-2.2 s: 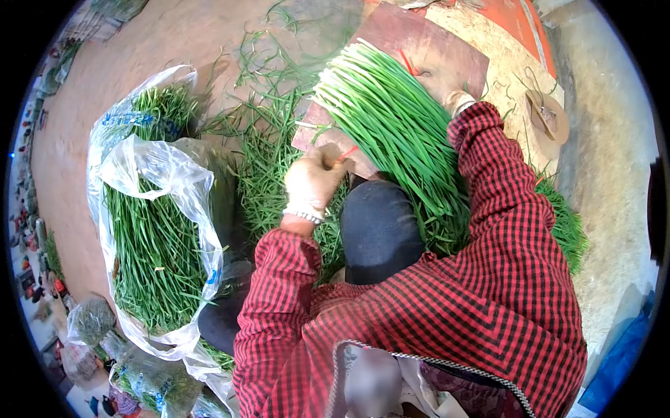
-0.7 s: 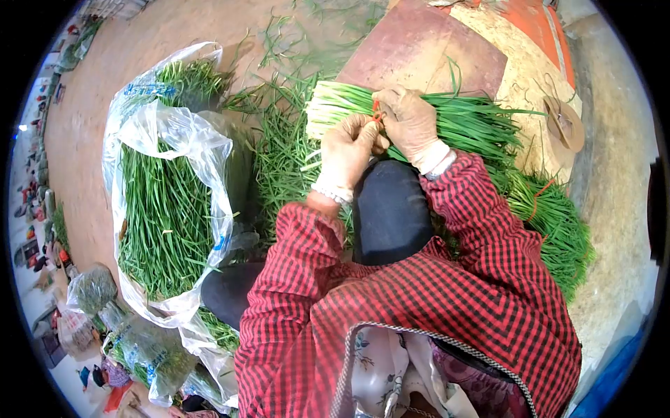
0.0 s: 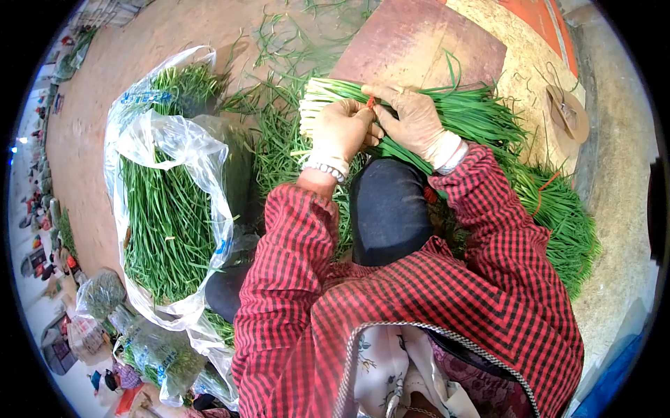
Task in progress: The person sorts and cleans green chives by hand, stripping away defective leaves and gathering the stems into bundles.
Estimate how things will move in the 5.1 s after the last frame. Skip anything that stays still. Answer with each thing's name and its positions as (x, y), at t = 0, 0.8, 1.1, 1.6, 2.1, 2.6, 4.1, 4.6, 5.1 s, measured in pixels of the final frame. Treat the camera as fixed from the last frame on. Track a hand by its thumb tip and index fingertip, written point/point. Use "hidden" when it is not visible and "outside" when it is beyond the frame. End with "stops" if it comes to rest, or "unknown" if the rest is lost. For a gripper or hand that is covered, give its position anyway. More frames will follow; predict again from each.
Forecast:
bundle of green chives: (414, 117) (431, 117) (448, 98) (459, 103) (439, 69) outside (405, 78) (426, 76) (488, 168)
red plastic tie: (371, 104) (375, 105) (396, 97) (404, 105) (380, 92) (351, 37) (380, 125) (401, 162) (432, 228)
left hand: (369, 109)/(372, 116) (353, 69)/(348, 60) (348, 95)/(346, 80) (388, 143)/(380, 67) (389, 134)/(373, 76) (402, 96)/(335, 7) (381, 146)/(338, 81) (346, 133)/(337, 116) (441, 228)/(434, 200)
right hand: (378, 107)/(368, 91) (385, 80)/(380, 79) (404, 91)/(397, 86) (414, 122)/(405, 115) (423, 52)/(411, 52) (396, 127)/(411, 68) (409, 126)/(406, 148) (341, 79)/(327, 93) (524, 193)/(490, 149)

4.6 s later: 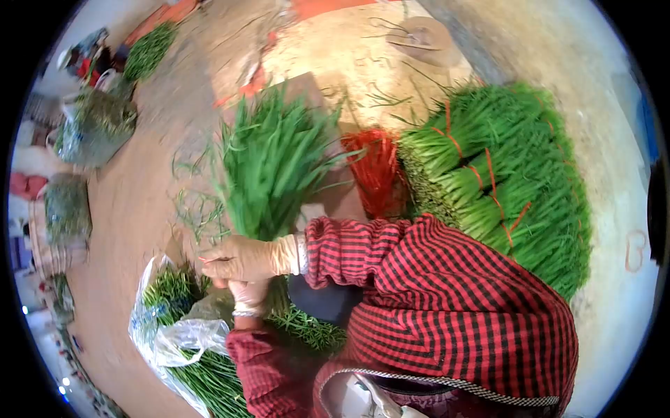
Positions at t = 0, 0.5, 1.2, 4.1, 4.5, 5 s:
bundle of green chives: (267, 183) (313, 238) outside (528, 336) outside outside
red plastic tie: (281, 271) (303, 307) outside (527, 331) (481, 413) outside
left hand: (268, 258)/(256, 250) (316, 299)/(309, 280) outside (537, 341)/(534, 328) (493, 417)/(490, 417) (513, 333)/(515, 325)
right hand: (206, 271)/(213, 276) (313, 251)/(294, 229) (257, 411)/(249, 397) (342, 368)/(341, 364) outside outside

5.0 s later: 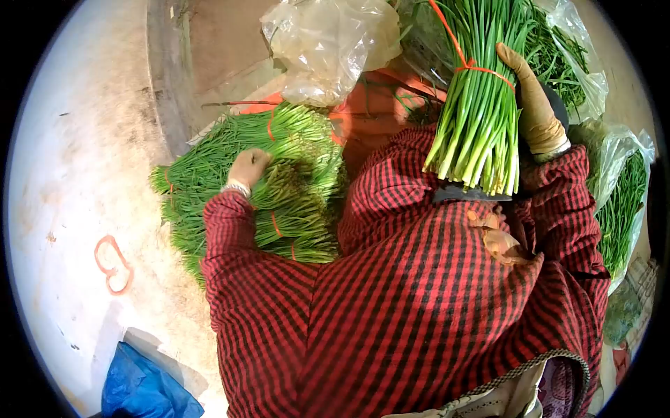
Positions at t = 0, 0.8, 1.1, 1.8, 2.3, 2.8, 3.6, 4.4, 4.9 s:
bundle of green chives: (482, 73) (494, 88) (507, 95) (479, 76) (474, 68) (457, 68) outside (340, 38) (207, 93)
red plastic tie: (468, 66) (471, 72) (487, 75) (467, 76) (457, 74) (446, 67) outside (351, 51) (327, 59)
bundle of green chives: hidden hidden hidden (208, 131) (213, 88) stops
left hand: (269, 156)/(264, 157) (286, 152)/(288, 147) (295, 157)/(297, 154) (285, 113)/(274, 106) (287, 120)/(275, 114) (255, 175)/(238, 170) (249, 178)/(239, 174) (221, 193)/(222, 197) (161, 178)/(156, 187)
right hand: (503, 49)/(480, 50) (512, 54)/(490, 54) (523, 62)/(501, 65) (499, 53)/(473, 59) (493, 51)/(467, 57) (482, 42)/(455, 63) outside (327, 11)/(319, 3) (266, 217)/(238, 216)

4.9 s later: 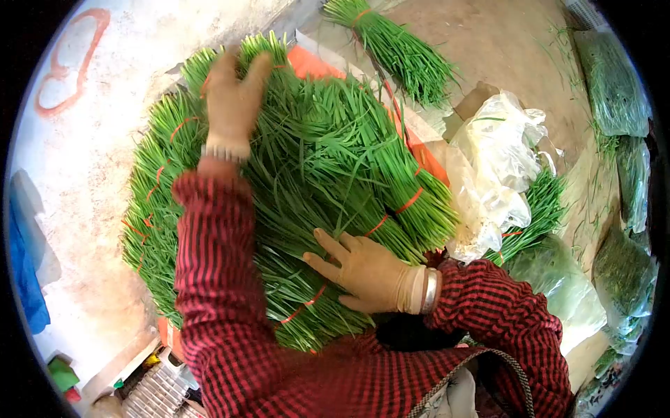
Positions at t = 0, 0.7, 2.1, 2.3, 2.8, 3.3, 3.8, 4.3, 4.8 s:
bundle of green chives: (532, 214) (532, 214) (532, 214) (532, 214) (532, 214) (538, 229) (572, 297) (340, 210) (344, 205)
red plastic tie: (511, 234) (511, 234) (511, 234) (511, 234) (511, 234) (518, 237) (558, 297) (386, 262) (385, 248)
bundle of green chives: (396, 50) (391, 50) (259, 84) (274, 90) hidden hidden hidden hidden hidden
bundle of green chives: (218, 92) (233, 109) (207, 102) (218, 106) hidden hidden hidden hidden hidden
left hand: (271, 58)/(242, 49) (229, 94)/(224, 98) (227, 98)/(207, 82) (232, 95)/(212, 80) (379, 196)/(378, 165) (377, 237)/(375, 230) (365, 245)/(353, 242) (360, 259)/(358, 255) (349, 197)/(342, 158)
right hand: (344, 293)/(311, 253) (407, 66)/(432, 41) (290, 130)/(293, 87) (346, 114)/(347, 87) (538, 279)/(538, 275) (489, 239)/(498, 248) (555, 284)/(551, 273) (378, 255)/(389, 200) (375, 253)/(397, 191)

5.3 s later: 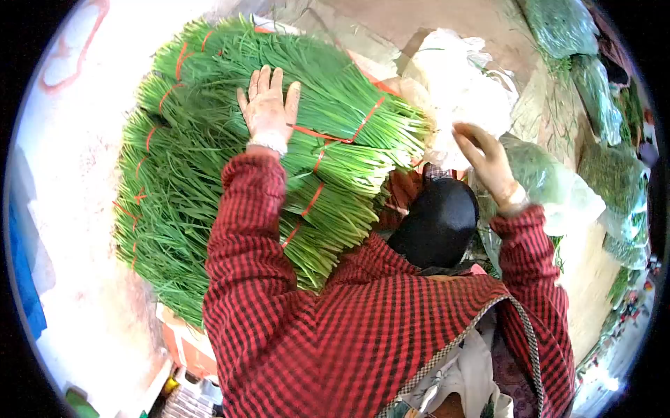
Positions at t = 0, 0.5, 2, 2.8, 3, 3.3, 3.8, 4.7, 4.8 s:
bundle of green chives: (325, 104) (323, 116) (324, 96) (335, 95) stops
red plastic tie: (354, 138) (354, 138) (361, 116) stops
left hand: (302, 88)/(282, 68) (282, 169)/(296, 161) (367, 176)/(379, 139) (282, 78)/(270, 67) (284, 70)/(268, 65) (278, 68)/(274, 68) (285, 51)/(285, 46) (317, 62)/(300, 57) (300, 68)/(285, 69)
right hand: (459, 141)/(458, 126) (479, 179)/(482, 159) (377, 128)/(371, 106) (442, 131)/(438, 120) (471, 183)/(468, 174) (488, 228)/(486, 221) (490, 259)/(488, 254) (475, 243)/(472, 241) (477, 244)/(471, 243)

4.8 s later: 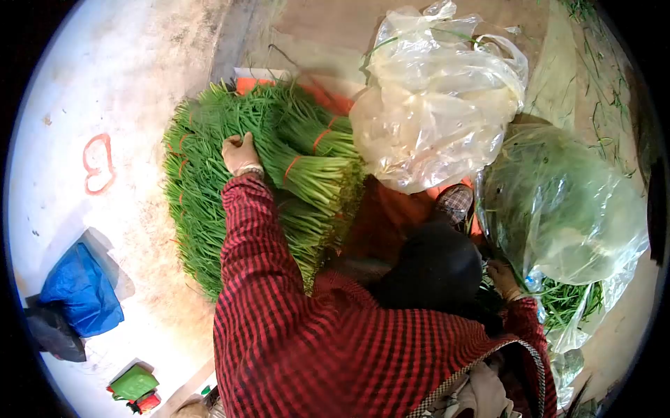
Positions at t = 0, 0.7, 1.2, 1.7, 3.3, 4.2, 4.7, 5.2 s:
red plastic tie: hidden hidden hidden hidden hidden (325, 337) (350, 401) outside
left hand: (248, 134)/(238, 140) (366, 120)/(369, 119) (460, 148)/(457, 138) (458, 385)/(472, 393) (420, 408)/(423, 407) (440, 403)/(444, 403) (461, 406)/(467, 406) outside
right hand: (488, 267)/(487, 262) (469, 321)/(472, 313) outside (311, 359)/(309, 356) (305, 353)/(307, 351) (323, 335)/(321, 330) (351, 386)/(352, 386) (451, 417)/(455, 411)

